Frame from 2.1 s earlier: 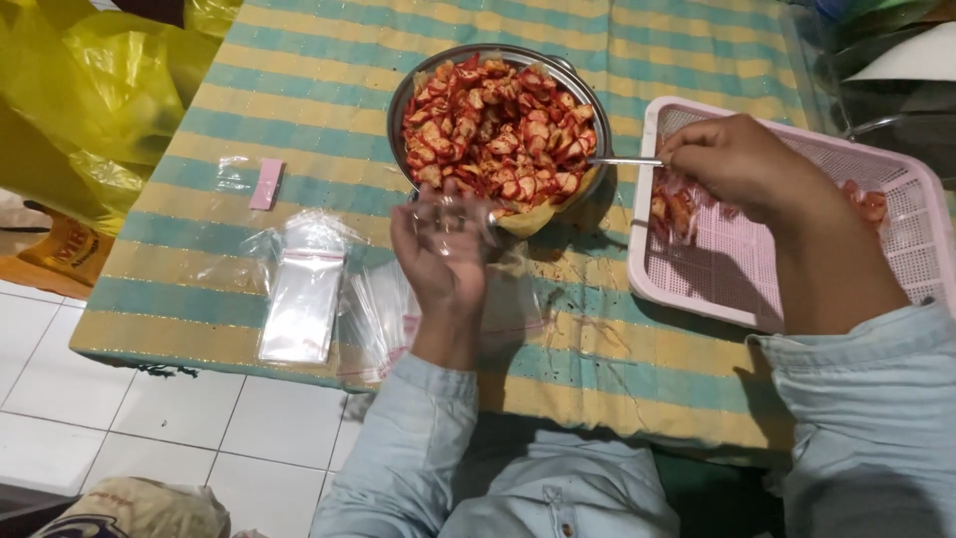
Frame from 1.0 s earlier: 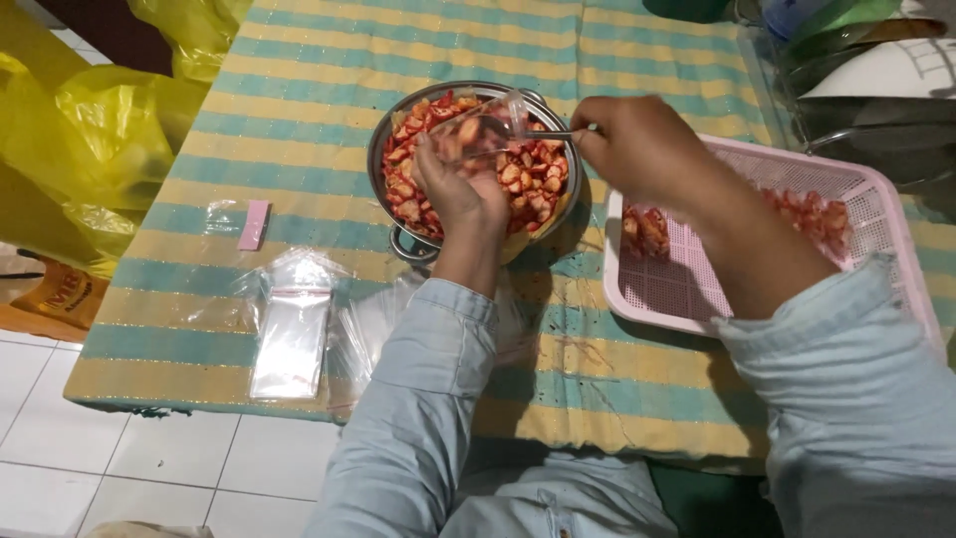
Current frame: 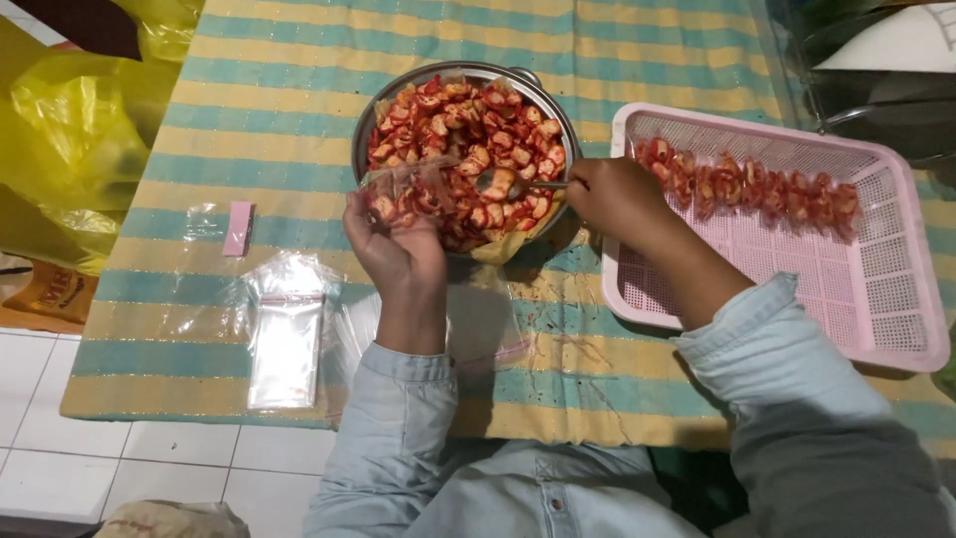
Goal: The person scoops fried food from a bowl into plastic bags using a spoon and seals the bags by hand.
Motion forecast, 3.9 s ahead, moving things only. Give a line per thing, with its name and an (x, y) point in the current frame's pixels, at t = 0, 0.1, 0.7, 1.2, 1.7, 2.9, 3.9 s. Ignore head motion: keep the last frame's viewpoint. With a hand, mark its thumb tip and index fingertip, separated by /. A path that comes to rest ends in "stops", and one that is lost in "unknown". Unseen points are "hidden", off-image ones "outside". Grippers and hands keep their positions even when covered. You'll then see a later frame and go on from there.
metal spoon: (538, 184) (539, 186) (525, 194) (548, 177) (523, 199) (478, 174) (532, 187)
small clear plastic bag: (405, 194) (405, 195) (403, 192) (402, 190) (408, 194) (435, 193) (392, 192)
left hand: (348, 187)/(369, 182) (348, 191)/(368, 184) (347, 187)/(366, 182) (347, 186)/(362, 179) (350, 190)/(364, 184) (384, 189)/(401, 177) (352, 198)/(334, 189)
right hand: (575, 189)/(573, 194) (573, 193)/(570, 195) (560, 198)/(557, 204) (593, 183)/(588, 189) (551, 195)/(554, 204) (539, 184)/(518, 172) (570, 198)/(566, 202)

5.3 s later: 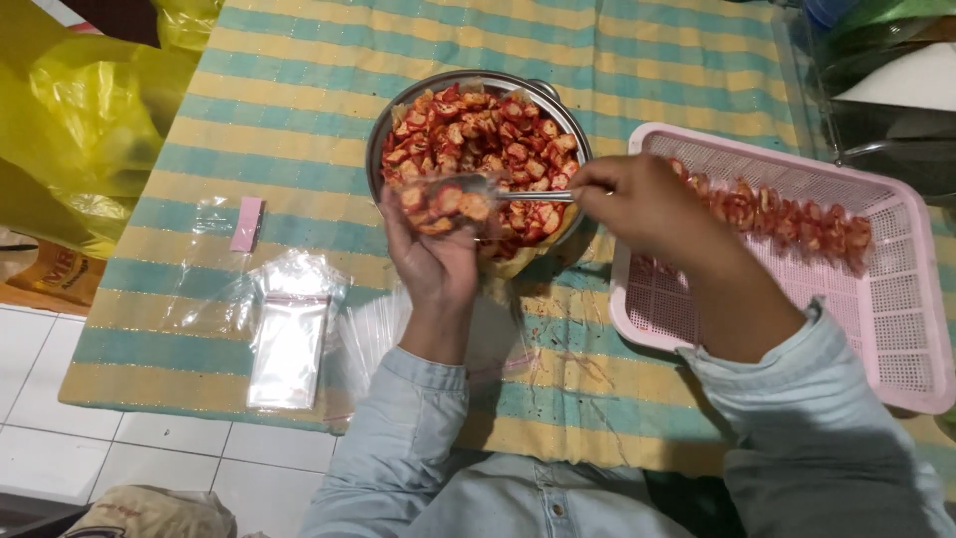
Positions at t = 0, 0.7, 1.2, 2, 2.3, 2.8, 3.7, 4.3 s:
metal spoon: (515, 196) (537, 218) (541, 229) stops
small clear plastic bag: (444, 206) (432, 225) (510, 307) (568, 359) (554, 362) (552, 376) (553, 368) (564, 388)
left hand: (382, 195)/(392, 177) (377, 223)/(385, 202) (471, 280)/(487, 259) (551, 348)/(547, 348) (533, 336)/(530, 339) (533, 351)/(521, 344) (535, 345)/(532, 311) (554, 369)/(559, 324)
right hand: (585, 207)/(568, 205) (569, 248)/(565, 242) (553, 324)/(554, 294) (603, 325)/(599, 323) (584, 348)/(585, 345) (587, 355)/(584, 341) (598, 343)/(605, 326) (565, 335)/(556, 322)

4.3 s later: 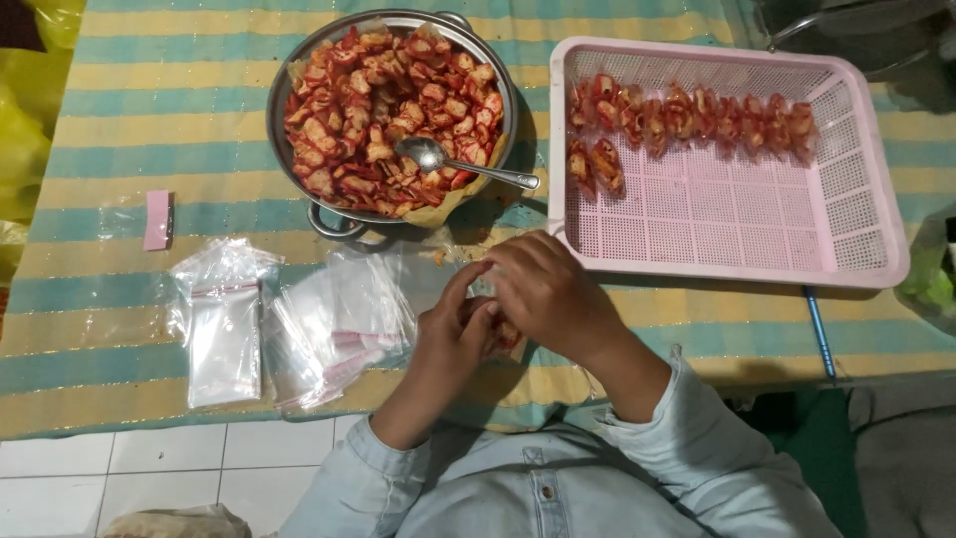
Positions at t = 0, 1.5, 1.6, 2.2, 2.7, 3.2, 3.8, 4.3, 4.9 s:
small clear plastic bag: (503, 326) (489, 340) (489, 340) (495, 329) (504, 327) (506, 319) (457, 303) (463, 306) (502, 342)
left hand: (493, 309)/(491, 262) (448, 303)/(451, 298) (443, 303)/(444, 297) (453, 298)/(454, 291) (456, 299)/(458, 310) (440, 301)/(455, 304) (433, 313)/(400, 307) (453, 319)/(418, 312) (480, 351)/(464, 341)
right hand: (495, 270)/(483, 258) (505, 304)/(503, 289) (507, 306)/(503, 295) (516, 298)/(509, 282) (542, 299)/(524, 302) (553, 289)/(524, 299) (535, 326)/(513, 307) (534, 332)/(519, 283) (524, 340)/(508, 313)

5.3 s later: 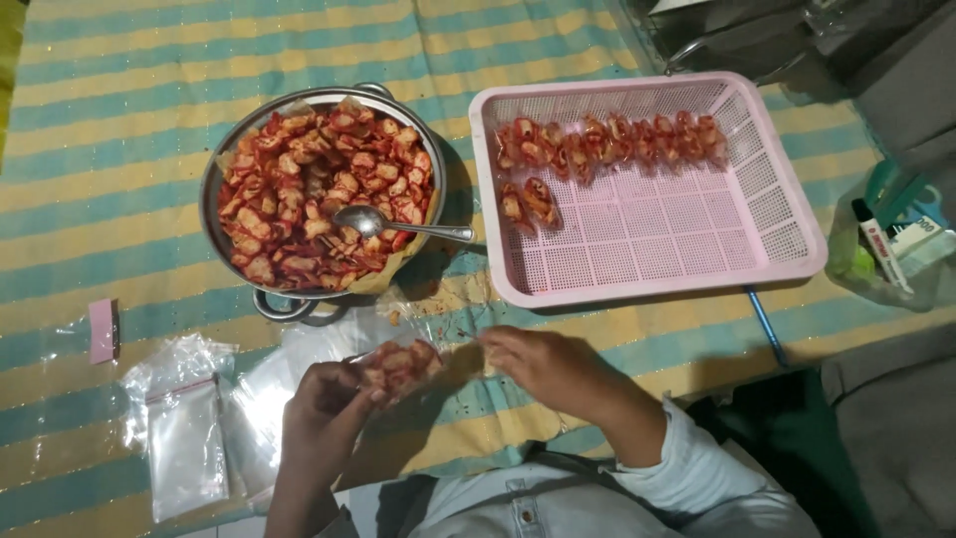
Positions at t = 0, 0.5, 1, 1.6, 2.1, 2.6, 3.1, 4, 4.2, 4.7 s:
small clear plastic bag: (400, 369) (468, 398) (601, 207) (572, 199) stops
small clear plastic bag: hidden hidden hidden (394, 348) (393, 351) (395, 358) (414, 360) (416, 355) (405, 356) (415, 362)
left hand: (379, 395)/(356, 387) (448, 420)/(440, 410) (318, 386)/(296, 354) (387, 377)/(383, 372) (380, 375)/(384, 375) (388, 390)/(392, 384) (390, 365)/(387, 349) (363, 368)/(366, 377) (343, 366)/(345, 373) (401, 346)/(406, 335)
right hand: (496, 364)/(478, 337) (483, 414)/(458, 372) (620, 224)/(603, 198) (553, 228)/(542, 173) (419, 333)/(402, 335) (415, 363)/(408, 318) (443, 347)/(429, 322) (458, 302)/(454, 288) (449, 323)/(436, 321) (458, 374)/(403, 323)

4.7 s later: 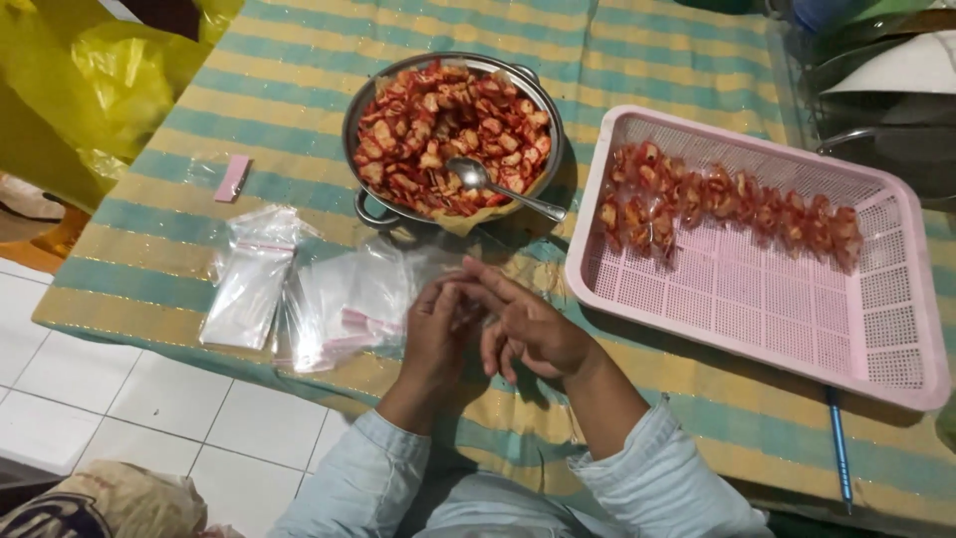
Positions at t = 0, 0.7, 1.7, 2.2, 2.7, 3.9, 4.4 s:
metal spoon: (503, 190) (503, 190) (503, 190) (503, 190) (503, 190) (486, 186) (521, 171)
small clear plastic bag: (460, 302) (467, 304) (450, 287) (452, 282) (396, 258) (411, 269) (367, 212)
left hand: (454, 284)/(462, 278) (441, 287)/(451, 278) (437, 306)/(421, 240) (456, 272)/(441, 256) (356, 233)/(363, 233) (385, 243)/(388, 233) (323, 194)/(331, 187)
right hand: (497, 319)/(466, 261) (493, 338)/(466, 267) (483, 334)/(433, 303) (469, 327)/(445, 305) (520, 230)/(531, 193) (494, 195)/(484, 183) (532, 172)/(529, 163)

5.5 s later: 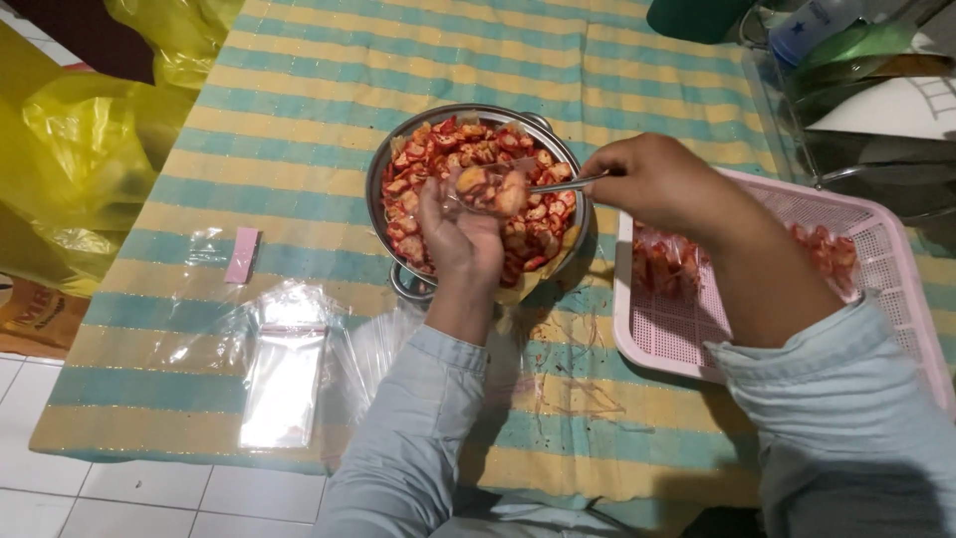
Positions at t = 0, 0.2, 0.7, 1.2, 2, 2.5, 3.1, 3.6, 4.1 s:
metal spoon: (550, 187) (525, 171) (565, 252) (570, 221) (547, 251) (575, 222) (560, 181) (563, 159) (561, 178)
small clear plastic bag: (482, 191) (476, 195) (391, 181) (408, 169) (429, 167) (445, 166) (489, 176) (480, 176) (482, 181)
left hand: (430, 183)/(444, 186) (429, 175)/(453, 176) (336, 176)/(353, 180) (356, 162)/(368, 160) (379, 156)/(388, 152) (398, 162)/(399, 163) (442, 172)/(444, 166) (427, 179)/(446, 170) (442, 178)/(440, 159)
right hand: (596, 194)/(578, 187) (582, 191)/(549, 167) (614, 263)/(602, 252) (599, 243)/(592, 235) (575, 250)/(567, 246) (624, 230)/(615, 220) (615, 179)/(607, 181) (618, 182)/(609, 171) (618, 199)/(607, 196)

